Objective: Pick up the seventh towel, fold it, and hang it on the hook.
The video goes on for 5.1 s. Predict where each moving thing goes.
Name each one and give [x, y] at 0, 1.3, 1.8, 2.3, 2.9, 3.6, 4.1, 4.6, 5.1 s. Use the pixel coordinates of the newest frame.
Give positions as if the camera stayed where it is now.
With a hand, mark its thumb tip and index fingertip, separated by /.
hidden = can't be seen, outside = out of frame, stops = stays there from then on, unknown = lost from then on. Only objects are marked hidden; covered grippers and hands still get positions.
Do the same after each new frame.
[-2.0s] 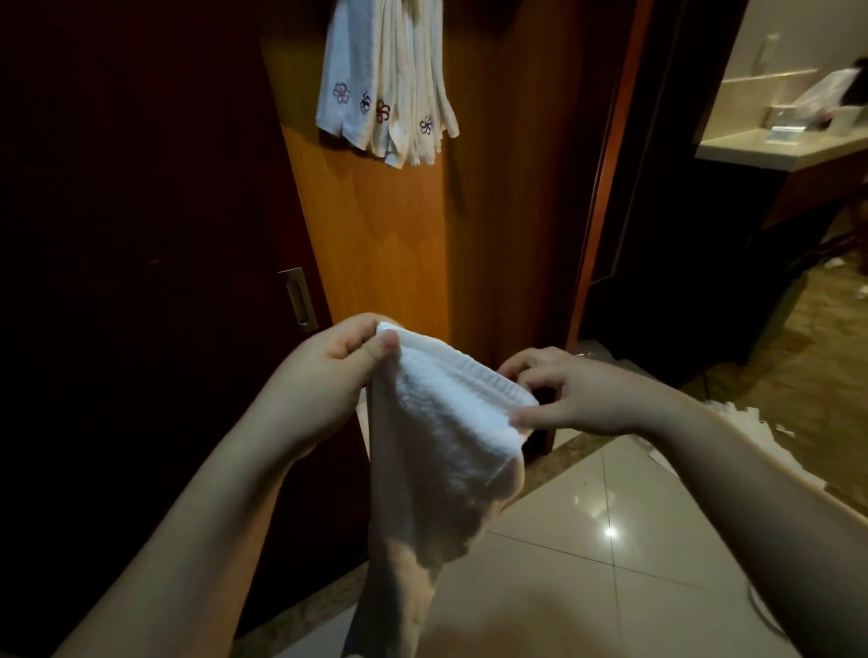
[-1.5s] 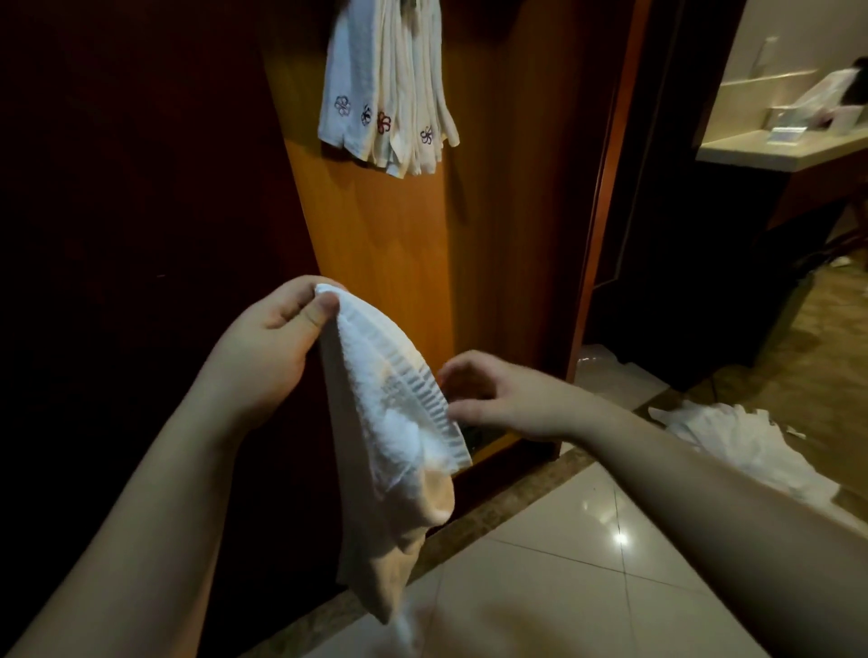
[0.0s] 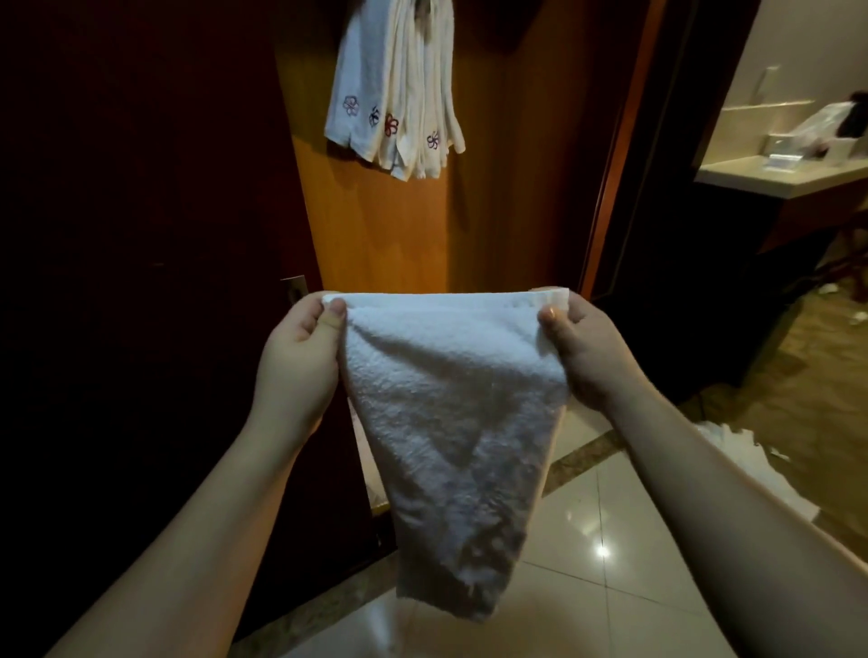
white towel with red flower: [454, 434] [465, 512] [463, 520] [466, 487] [490, 435] [439, 403] [453, 359] [472, 372] [491, 300]
left hand: [337, 293]/[363, 297] [421, 406]/[449, 405] [465, 411]/[490, 410] [416, 358]/[454, 369] [475, 346]/[488, 346] [421, 233]/[422, 253] [429, 187]/[431, 203] [432, 205]/[437, 226] [447, 253]/[474, 301]
right hand: [537, 300]/[517, 292] [497, 413]/[468, 410] [449, 459]/[451, 381] [471, 378]/[465, 344] [494, 252]/[462, 252] [437, 412]/[436, 402] [473, 393]/[455, 382] [489, 364]/[456, 375] [530, 227]/[494, 244]

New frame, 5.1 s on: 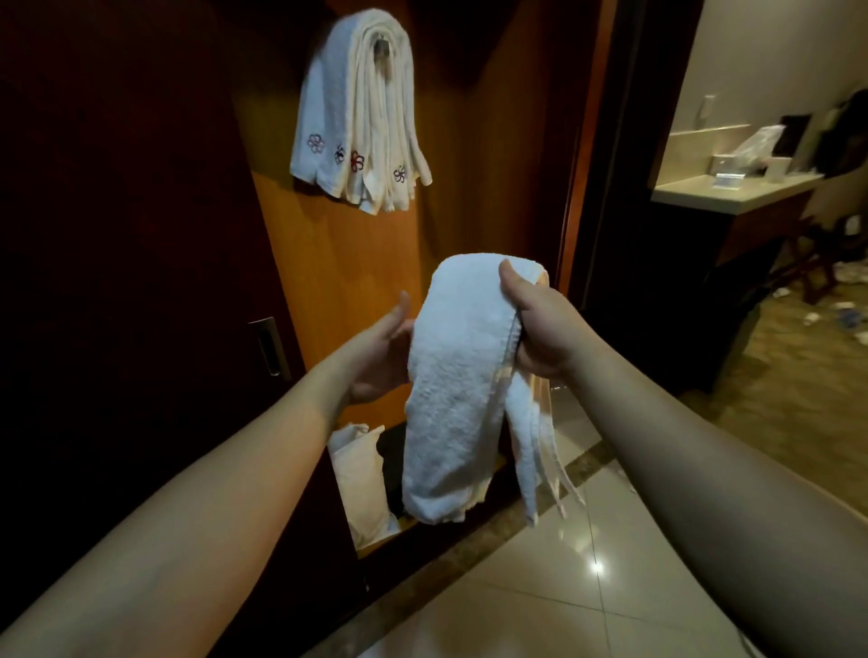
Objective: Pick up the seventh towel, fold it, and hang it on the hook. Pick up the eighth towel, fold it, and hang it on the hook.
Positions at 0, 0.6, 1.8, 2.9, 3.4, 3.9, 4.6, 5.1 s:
white towel with red flower: [464, 339] [452, 282] [431, 75] outside [338, 9] [322, 22] [296, 125] [296, 125]
left hand: [417, 294]/[448, 339] [436, 315]/[430, 318] [382, 80]/[406, 95] outside outside/[295, 11] [294, 34]/[309, 57] [339, 151]/[340, 157] [425, 250]/[415, 244]
right hand: [498, 266]/[463, 283] [490, 164]/[454, 198] [453, 69]/[439, 100] outside outside/[372, 19] [405, 41]/[384, 58] [422, 132]/[418, 155] [457, 236]/[454, 228]

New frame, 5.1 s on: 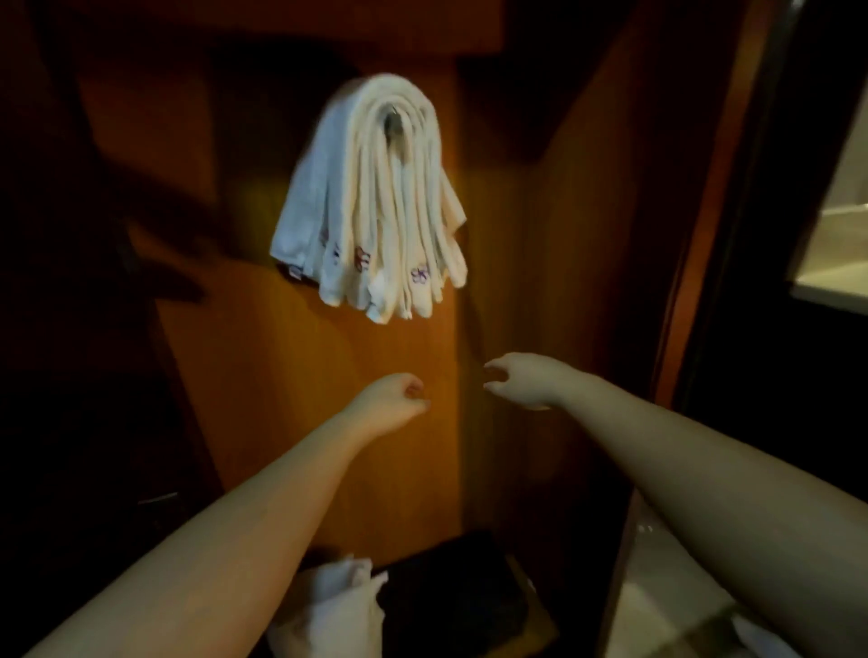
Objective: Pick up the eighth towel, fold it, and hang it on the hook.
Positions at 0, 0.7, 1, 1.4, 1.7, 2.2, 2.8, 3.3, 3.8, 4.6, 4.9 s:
left hand: [431, 401]/[423, 383] outside outside outside outside outside outside outside outside outside outside
right hand: [483, 382]/[484, 362] outside outside outside outside outside outside outside outside outside outside

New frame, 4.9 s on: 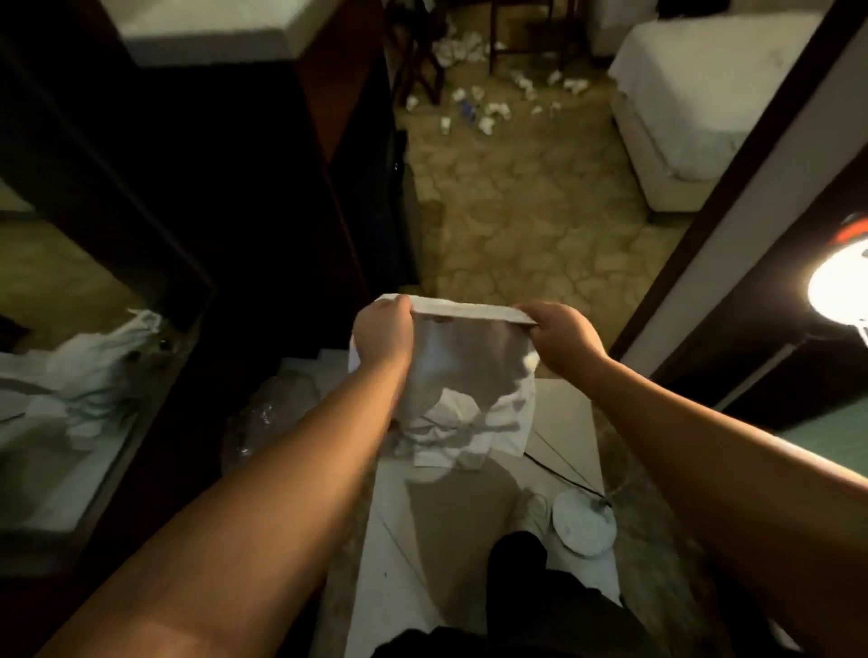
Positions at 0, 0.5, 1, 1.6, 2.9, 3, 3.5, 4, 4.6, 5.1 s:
white towel with red flower: [461, 366] [386, 506] outside hidden hidden hidden hidden hidden hidden hidden
left hand: [401, 300]/[407, 312] [180, 394]/[235, 436] unknown
right hand: [532, 331]/[506, 318] [454, 363]/[482, 378] unknown

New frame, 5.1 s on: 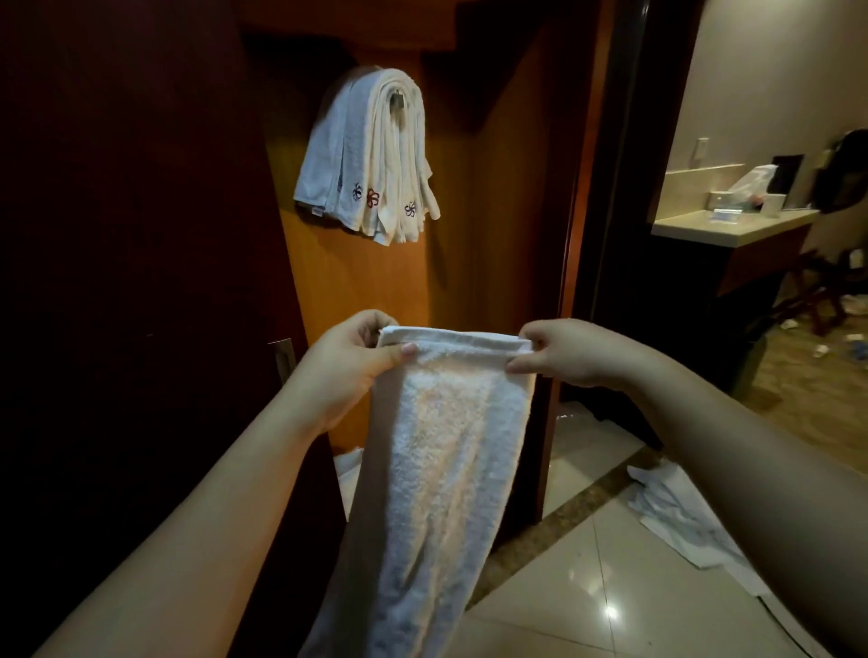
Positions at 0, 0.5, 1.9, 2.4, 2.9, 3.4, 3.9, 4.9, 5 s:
white towel with red flower: [437, 482] [462, 454] [482, 481] [480, 518] [484, 552] [486, 542] [481, 529] [481, 447] [471, 428]
left hand: [419, 346]/[406, 342] [392, 331]/[373, 335] [418, 329]/[429, 334] [422, 402]/[432, 400] [471, 411]/[472, 390] [480, 386]/[470, 408] [474, 355]/[489, 375] [468, 323]/[469, 326] [461, 303]/[457, 307]
right hand: [499, 365]/[518, 363] [514, 322]/[512, 296] [531, 332]/[514, 342] [513, 391]/[501, 409] [492, 406]/[469, 416] [458, 459]/[454, 422] [465, 420]/[457, 399] [533, 354]/[473, 383] [490, 401]/[467, 410]

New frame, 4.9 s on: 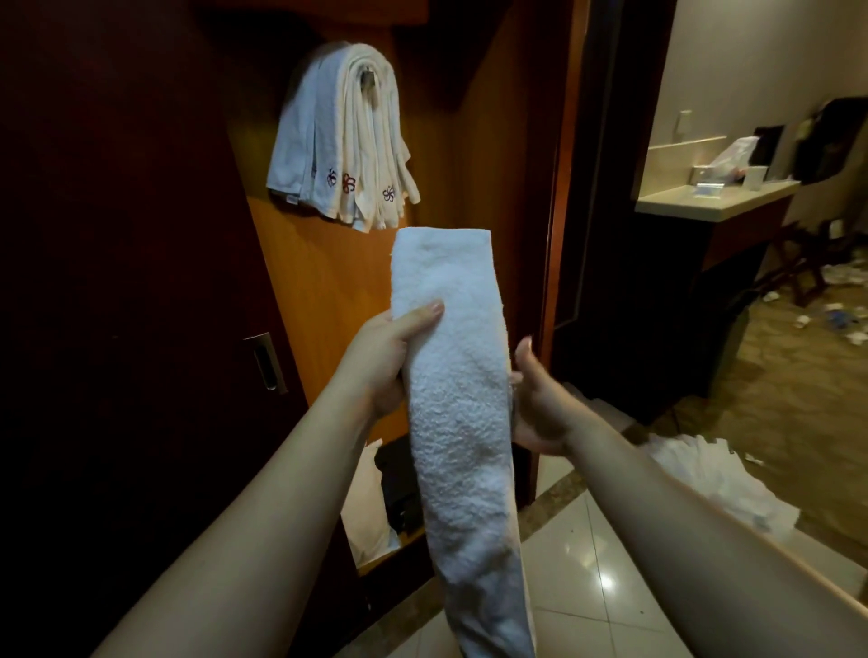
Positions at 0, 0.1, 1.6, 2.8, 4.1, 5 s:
white towel with red flower: [461, 434] [451, 415] [477, 423] [487, 286] [481, 341] [488, 345]
left hand: [442, 309]/[446, 311] [434, 288]/[432, 292] [406, 302]/[418, 326] [374, 425]/[374, 418] [334, 382]/[344, 380] [359, 451]/[338, 421]
right hand: [510, 338]/[452, 370] [467, 388]/[448, 397] [473, 327]/[453, 344] [543, 214]/[533, 225] [595, 289]/[585, 288] [582, 282]/[553, 291]

